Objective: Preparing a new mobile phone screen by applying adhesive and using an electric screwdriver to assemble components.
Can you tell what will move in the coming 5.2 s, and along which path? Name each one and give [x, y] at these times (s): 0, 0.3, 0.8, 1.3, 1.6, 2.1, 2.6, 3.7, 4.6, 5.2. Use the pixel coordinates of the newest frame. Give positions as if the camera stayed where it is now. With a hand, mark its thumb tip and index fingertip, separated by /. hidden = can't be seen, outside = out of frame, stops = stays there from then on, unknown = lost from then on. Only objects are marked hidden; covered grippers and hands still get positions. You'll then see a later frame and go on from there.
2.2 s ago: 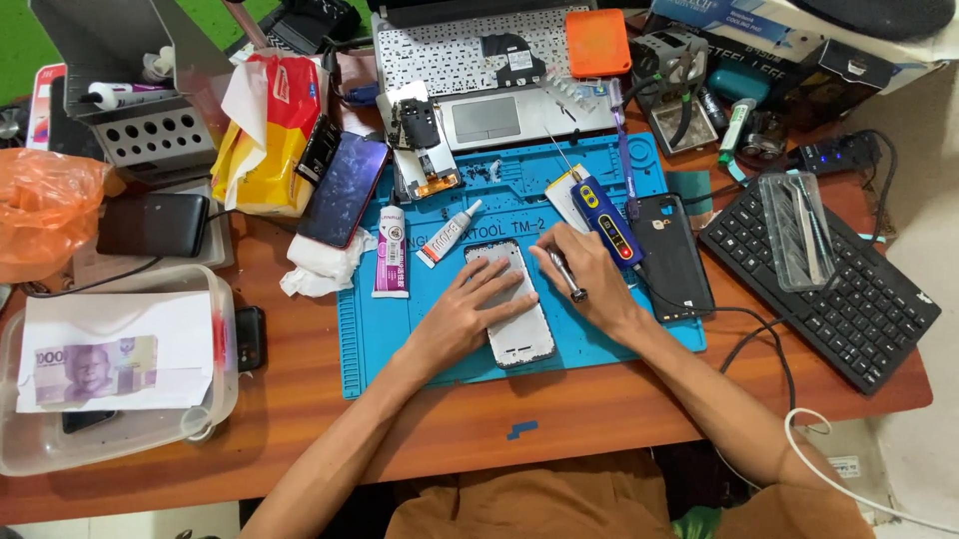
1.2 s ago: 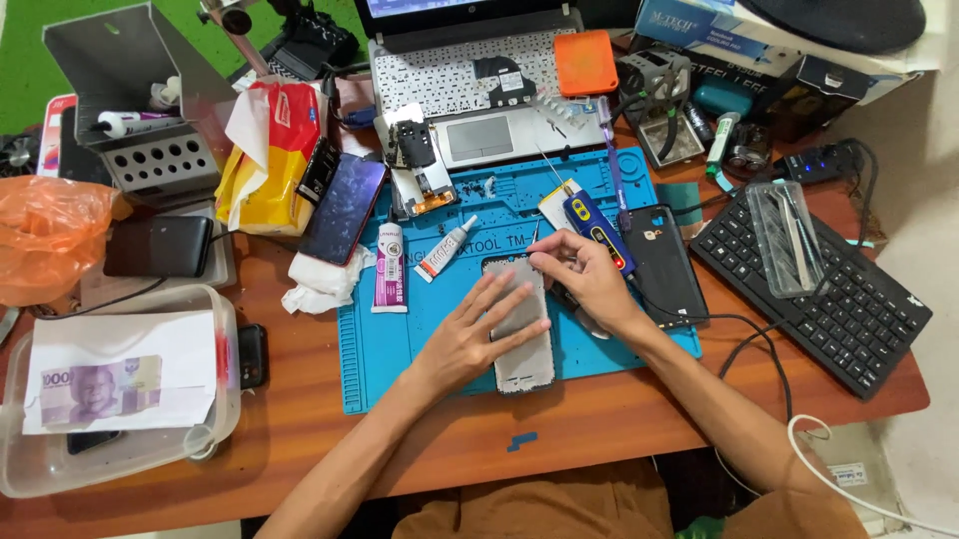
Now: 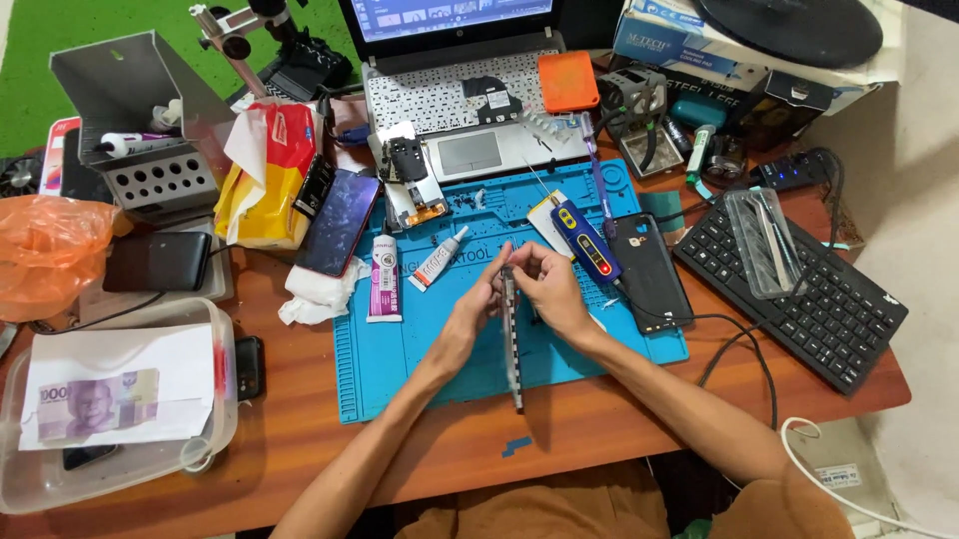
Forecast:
phone frame with silver backing: [511, 337] [495, 338] [494, 340] [495, 342] [491, 338] [472, 326] [478, 326] [458, 315] [445, 299] [445, 297]
blue and yellow electric rotary tool: [586, 244] [586, 244] [586, 244] [586, 244] [586, 244] [586, 244] [586, 244] [581, 238] [590, 264] [588, 267]
left hand: [480, 286]/[501, 247] [500, 301]/[500, 250] [501, 305]/[505, 251] [508, 309]/[505, 251] [485, 306]/[499, 256] [451, 271]/[498, 243] [455, 274]/[490, 241] [434, 258]/[496, 245] [433, 244]/[490, 254] [436, 241]/[485, 258]
right hand: [508, 269]/[502, 262] [507, 273]/[502, 269] [511, 274]/[507, 272] [512, 275]/[510, 277] [516, 274]/[514, 274] [518, 252]/[521, 265] [505, 264]/[504, 264] [552, 244]/[575, 203] [565, 275]/[564, 258] [562, 285]/[562, 263]

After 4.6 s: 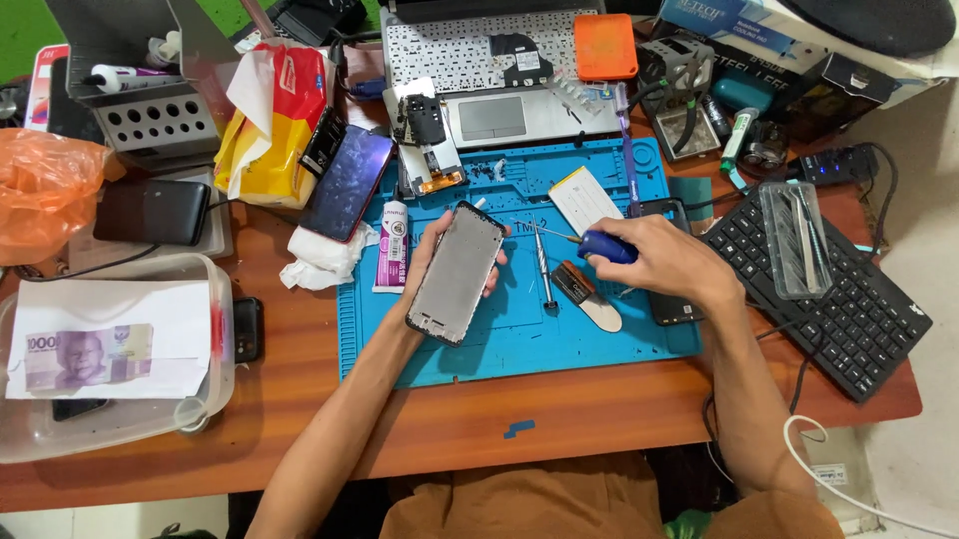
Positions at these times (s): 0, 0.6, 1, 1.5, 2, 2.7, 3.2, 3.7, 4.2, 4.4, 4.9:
phone frame with silver backing: [456, 274] [456, 272] [456, 273] [454, 273] [453, 274] [453, 277] [459, 284] [467, 300] [480, 245] [476, 224] [431, 228]
blue and yellow electric rotary tool: [614, 250] [611, 253] [609, 254] [607, 253] [607, 256] [607, 267] [614, 244] [590, 266] [589, 268] [587, 265] [599, 250]
left hand: [447, 214]/[506, 230] [451, 212]/[501, 233] [452, 213]/[498, 233] [451, 211]/[499, 232] [450, 215]/[496, 235] [451, 215]/[501, 241] [464, 215]/[525, 255] [475, 222]/[542, 284] [440, 222]/[499, 235] [492, 269]/[495, 207] [480, 243]/[484, 209]
right hand: [587, 259]/[587, 240] [583, 270]/[583, 246] [583, 269]/[580, 248] [581, 271]/[578, 249] [585, 274]/[582, 256] [581, 281]/[576, 267] [590, 250]/[583, 238] [572, 271]/[551, 259] [568, 252]/[544, 240] [566, 246]/[544, 238] [575, 262]/[571, 234]

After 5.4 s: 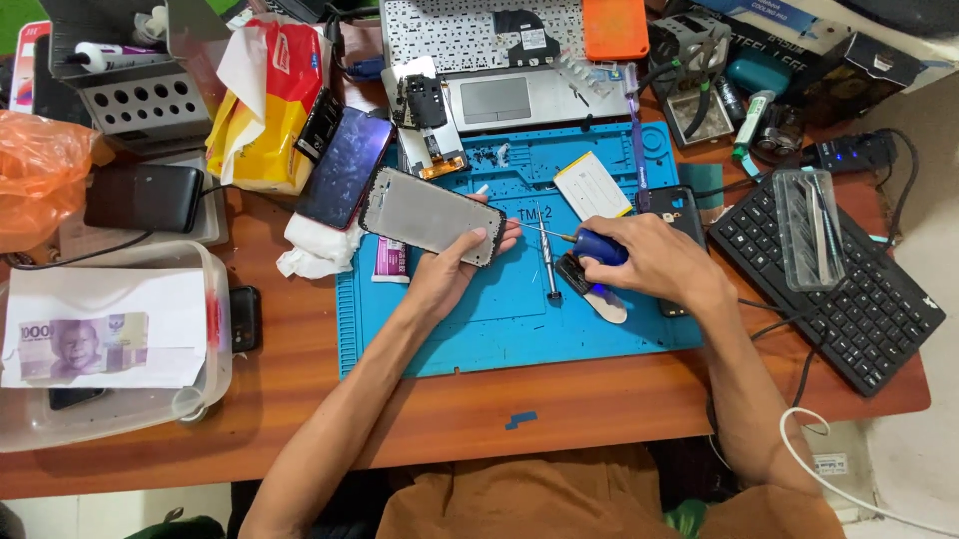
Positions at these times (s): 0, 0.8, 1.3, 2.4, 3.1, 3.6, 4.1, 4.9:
phone frame with silver backing: [432, 217] [434, 217] [433, 217] [435, 218] [444, 218] [457, 217] stops
blue and yellow electric rotary tool: [605, 249] [607, 253] [606, 255] [609, 255] [614, 237] [610, 250] [607, 258] [611, 268]
left hand: [483, 234]/[484, 195] [483, 230]/[485, 194] [481, 229]/[484, 195] [482, 229]/[486, 197] [482, 237]/[504, 210] [482, 251]/[508, 215] [482, 253]/[510, 217] [484, 253]/[512, 222]
right hand: [576, 264]/[582, 237] [578, 271]/[580, 241] [579, 273]/[578, 246] [578, 275]/[583, 246] [590, 252]/[589, 218] [583, 268]/[579, 234] [578, 277]/[575, 247] [584, 287]/[577, 260]

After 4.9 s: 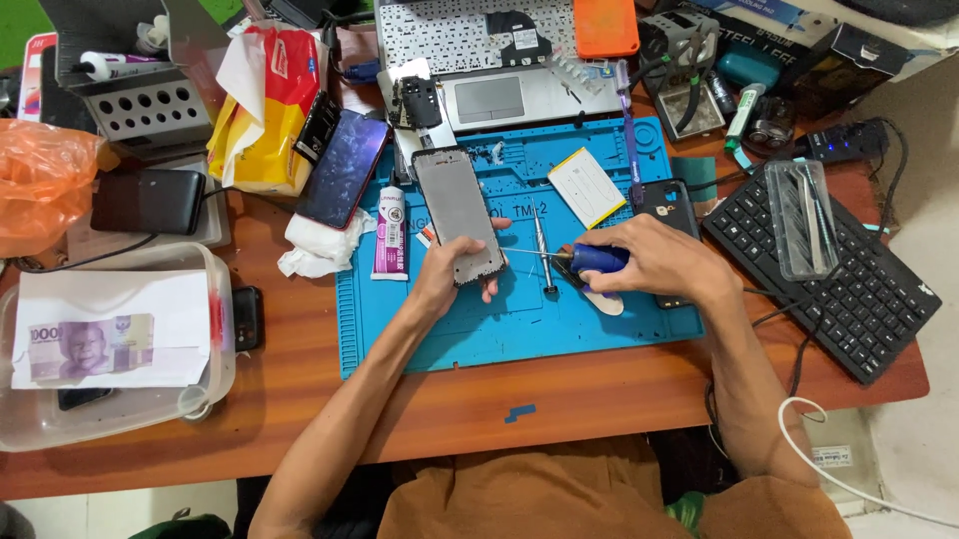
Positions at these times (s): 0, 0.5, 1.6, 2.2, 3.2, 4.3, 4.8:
phone frame with silver backing: [457, 216] [458, 216] [445, 214] [438, 213] [436, 218] [442, 217] [476, 239]
slim metal precision screwdriver: [542, 255] [542, 255] [542, 255] [542, 255] [542, 255] [553, 251] [584, 234]
blue and yellow electric rotary tool: [605, 260] [608, 264] [609, 265] [611, 218] [608, 208] [631, 211] [631, 211]
left hand: [480, 249]/[508, 219] [477, 249]/[506, 219] [465, 242]/[496, 212] [464, 228]/[490, 201] [488, 236]/[486, 199] [445, 232]/[466, 194] [514, 263]/[484, 208]
right hand: [579, 280]/[572, 254] [584, 284]/[578, 266] [587, 285]/[572, 265] [592, 228]/[597, 189] [564, 226]/[586, 236] [557, 242]/[528, 235] [557, 210]/[546, 231]

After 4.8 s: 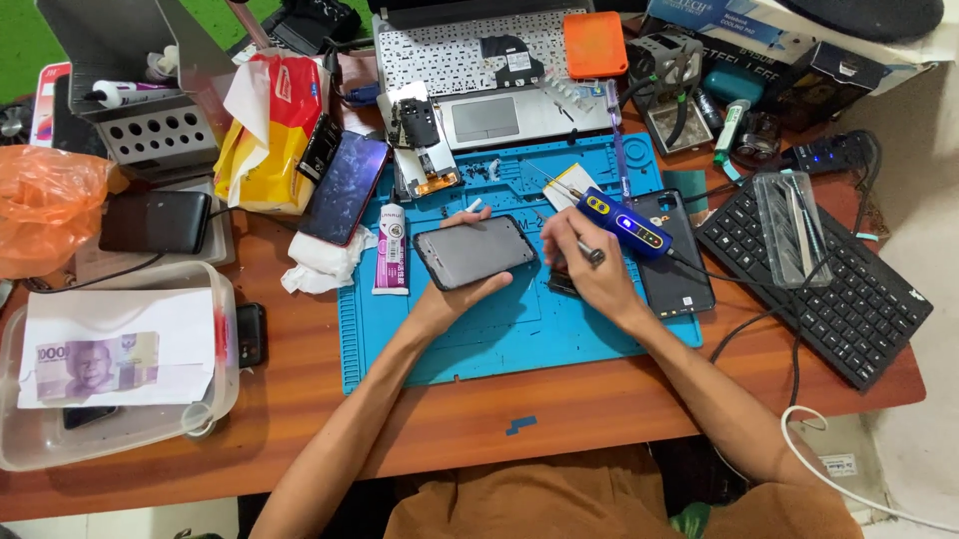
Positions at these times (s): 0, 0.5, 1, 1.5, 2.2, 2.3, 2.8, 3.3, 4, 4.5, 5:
phone frame with silver backing: [475, 252] [474, 254] [480, 260] [486, 266] [484, 267] [485, 265] [488, 266] [488, 267] [486, 267] [489, 271] [492, 272]
slim metal precision screwdriver: [580, 246] [553, 274] [554, 278] [560, 270] [554, 264] [555, 263] [564, 263] stops
left hand: [513, 275]/[482, 222] [477, 275]/[463, 223] [476, 301]/[470, 244] [484, 309]/[490, 245] [483, 308]/[492, 246] [482, 307]/[492, 245] [482, 308]/[492, 247] [483, 308]/[495, 245] [482, 310]/[494, 247] [490, 308]/[495, 249] [500, 307]/[496, 252]
right hand: [553, 223]/[543, 243] [519, 254]/[517, 262] [528, 263]/[533, 255] [535, 250]/[540, 246] [529, 244]/[537, 247] stops

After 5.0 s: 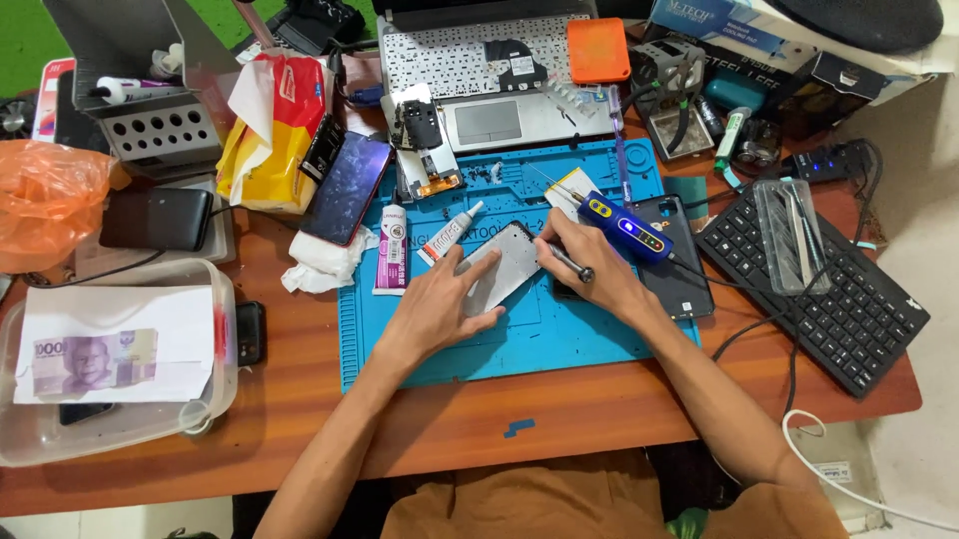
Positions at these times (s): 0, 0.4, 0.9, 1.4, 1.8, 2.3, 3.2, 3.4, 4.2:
slim metal precision screwdriver: [566, 260] [559, 262] [563, 262] [567, 264] [557, 264] [558, 259] [542, 246] stops
left hand: [500, 310]/[498, 255] [511, 308]/[500, 257] [519, 309]/[500, 260] [521, 309]/[500, 260] [521, 311]/[499, 262] [518, 306]/[495, 255] [512, 288]/[476, 247] stops
right hand: [534, 241]/[543, 246] [531, 244]/[538, 246] [531, 248]/[541, 248] [531, 249]/[544, 251] [526, 251]/[533, 250] [528, 244]/[528, 240] [514, 271]/[533, 252] [525, 253]/[533, 253] [530, 265]/[583, 283]

